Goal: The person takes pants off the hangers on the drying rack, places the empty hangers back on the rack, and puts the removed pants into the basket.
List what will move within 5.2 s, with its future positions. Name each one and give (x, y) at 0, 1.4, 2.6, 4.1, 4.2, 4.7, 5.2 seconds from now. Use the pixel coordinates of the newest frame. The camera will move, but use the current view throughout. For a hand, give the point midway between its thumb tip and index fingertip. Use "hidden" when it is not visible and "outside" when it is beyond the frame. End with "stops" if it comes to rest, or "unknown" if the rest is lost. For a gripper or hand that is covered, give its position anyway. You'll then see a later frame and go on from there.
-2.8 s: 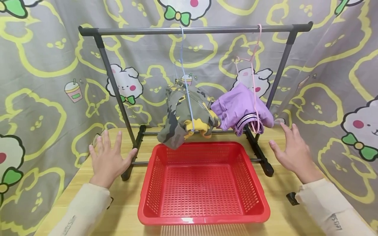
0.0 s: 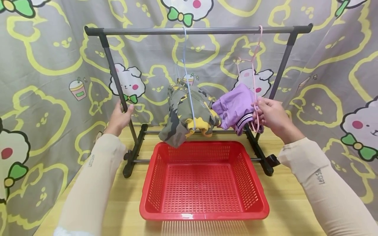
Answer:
pink clothes hanger: (253, 79) (254, 79) (256, 78) (261, 76) (261, 76) (264, 75) (266, 74)
purple pants with striped waistband: (239, 109) (241, 111) (243, 110) (247, 109) (248, 109) (250, 109) (252, 109)
left hand: (125, 100) (124, 105) (125, 108) stops
right hand: (256, 102) (261, 99) (265, 97) (273, 96) (274, 96) (278, 97) (281, 96)

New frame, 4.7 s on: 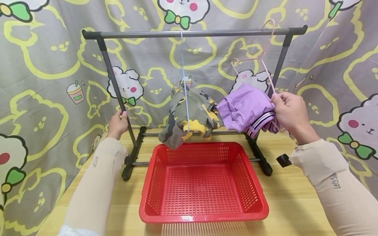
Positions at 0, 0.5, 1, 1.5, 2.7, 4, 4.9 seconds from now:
pink clothes hanger: (260, 76) (263, 75) (264, 75) (266, 74) (271, 75) (268, 84) (263, 92)
purple pants with striped waistband: (247, 109) (250, 110) (252, 110) (252, 110) (257, 112) (259, 120) (257, 128)
right hand: (275, 97) (278, 97) (281, 99) (283, 99) (286, 103) (289, 114) (286, 119)

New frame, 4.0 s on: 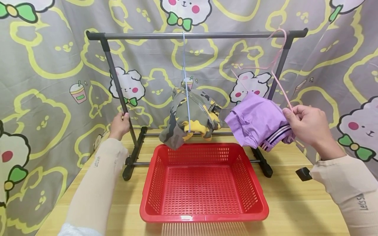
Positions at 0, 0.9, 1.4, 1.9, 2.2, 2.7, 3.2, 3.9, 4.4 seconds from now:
pink clothes hanger: (269, 86) (263, 94) (260, 96) (259, 97) (258, 97) (256, 99) stops
purple pants with striped waistband: (259, 121) (257, 129) (256, 131) (256, 133) stops
left hand: (125, 113) (124, 108) (124, 105) (127, 101) (134, 97) (142, 92) (156, 84) (184, 84) (204, 96)
right hand: (288, 115) (286, 121) stops

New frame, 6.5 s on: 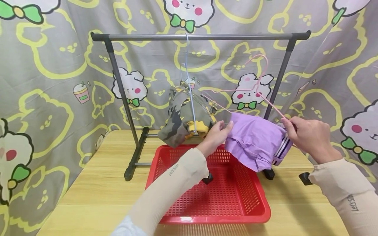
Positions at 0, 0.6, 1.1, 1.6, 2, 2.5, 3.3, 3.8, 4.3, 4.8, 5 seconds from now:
purple pants with striped waistband: (256, 141) (255, 143) (256, 143) (257, 142) (258, 142) (258, 140) (259, 138) (259, 136) stops
left hand: (229, 121) (236, 124) (239, 127) (242, 130) (244, 133) (244, 129) (244, 124) stops

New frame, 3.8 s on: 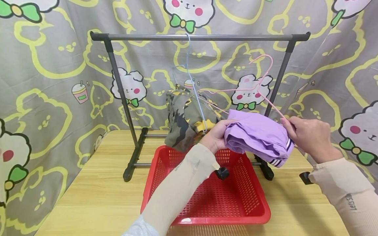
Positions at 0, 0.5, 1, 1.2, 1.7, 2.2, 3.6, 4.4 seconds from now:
left hand: (243, 124) (243, 123) (243, 122) (243, 122) (241, 120) (241, 119) (240, 118) (237, 115)
right hand: (290, 126) (291, 126) (295, 126) (295, 127) (294, 127) (292, 127) (293, 129) (298, 129)

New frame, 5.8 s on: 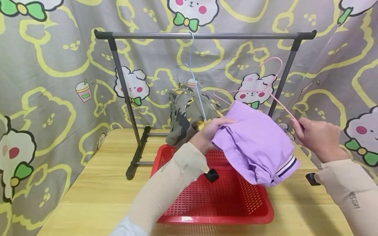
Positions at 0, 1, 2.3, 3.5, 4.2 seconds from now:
purple pants with striped waistband: (255, 144) (244, 158) (230, 167) (218, 176) (209, 181)
left hand: (239, 124) (237, 138) (223, 148) (206, 158) (198, 164)

